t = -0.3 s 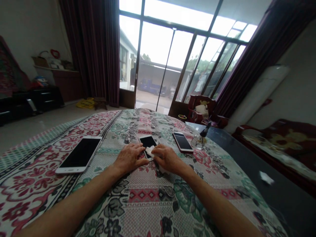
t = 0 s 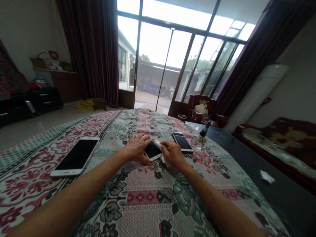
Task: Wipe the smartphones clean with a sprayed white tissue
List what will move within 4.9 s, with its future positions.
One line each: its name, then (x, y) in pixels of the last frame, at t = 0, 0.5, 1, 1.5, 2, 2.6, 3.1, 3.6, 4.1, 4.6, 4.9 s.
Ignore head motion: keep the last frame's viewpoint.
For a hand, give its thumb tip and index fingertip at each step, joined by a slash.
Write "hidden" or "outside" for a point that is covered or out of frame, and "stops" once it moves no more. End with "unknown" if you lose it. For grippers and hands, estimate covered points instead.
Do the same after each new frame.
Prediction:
white smartphone: (151, 149) (148, 150) (145, 152) (140, 145) (142, 145) (142, 146) (141, 147) (140, 147) (138, 145) (138, 145) (140, 148)
white tissue: (161, 150) (162, 152) (161, 152) (161, 147) (160, 154) (160, 158) (160, 161) (160, 162) (157, 162) (157, 162) (161, 160)
left hand: (149, 164)/(153, 142) (151, 166)/(159, 144) (149, 165)/(154, 148) (148, 153)/(153, 138) (147, 152)/(153, 141) (148, 154)/(154, 144) (148, 155)/(153, 145) (147, 155)/(151, 146) (146, 152)/(150, 142) (146, 152)/(150, 142) (148, 155)/(153, 146)
right hand: (163, 146)/(158, 146) (163, 145)/(160, 144) (162, 145)/(160, 145) (163, 142)/(160, 138) (159, 144)/(157, 141) (159, 146)/(158, 147) (159, 147)/(158, 148) (159, 148)/(158, 149) (157, 149)/(156, 150) (156, 149)/(155, 150) (159, 146)/(159, 147)

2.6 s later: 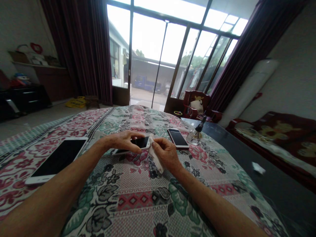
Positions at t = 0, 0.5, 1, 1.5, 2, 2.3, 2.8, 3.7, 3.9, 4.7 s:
white tissue: (155, 156) (155, 159) (155, 160) (151, 161) (152, 161) (156, 159) (155, 158) (151, 161) (154, 160) (149, 163)
right hand: (153, 143)/(152, 144) (153, 145)/(152, 146) (153, 145)/(152, 146) (151, 147)/(150, 148) (150, 147)/(149, 148) (154, 144)/(153, 144) (153, 144)/(153, 145) (149, 148)/(149, 149) (152, 145)/(151, 146) (148, 149)/(147, 149)

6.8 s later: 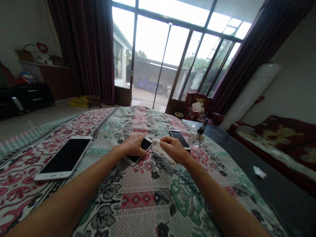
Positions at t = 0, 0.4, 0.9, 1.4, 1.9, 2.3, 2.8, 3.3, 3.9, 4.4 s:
white smartphone: (138, 150) (139, 150) (141, 148) (137, 144) (134, 142) (137, 145) (134, 140) (140, 145) (131, 132) (138, 137)
white tissue: (162, 151) (160, 150) (161, 152) (158, 155) (156, 153) (160, 155) (150, 173) stops
left hand: (145, 156)/(149, 135) (144, 160)/(151, 142) (147, 158)/(156, 139) (145, 151)/(151, 132) (144, 147)/(148, 130) (146, 151)/(153, 132) (141, 146)/(147, 127) (144, 151)/(154, 132) (139, 122)/(124, 116) (143, 122)/(138, 127)
right hand: (159, 142)/(159, 145) (159, 140)/(158, 141) (159, 141)/(156, 142) (157, 143)/(154, 142) (156, 143)/(152, 142) (158, 143)/(154, 142) (152, 146)/(149, 153) (158, 137)/(152, 140) (143, 152)/(141, 143) (146, 146)/(142, 142)

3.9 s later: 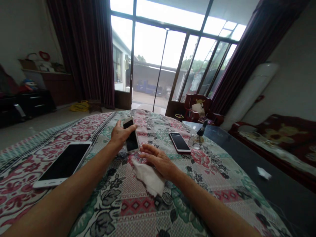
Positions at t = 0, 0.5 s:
white smartphone: (131, 136) (137, 141)
left hand: (138, 125)/(124, 120) (142, 126)/(137, 131)

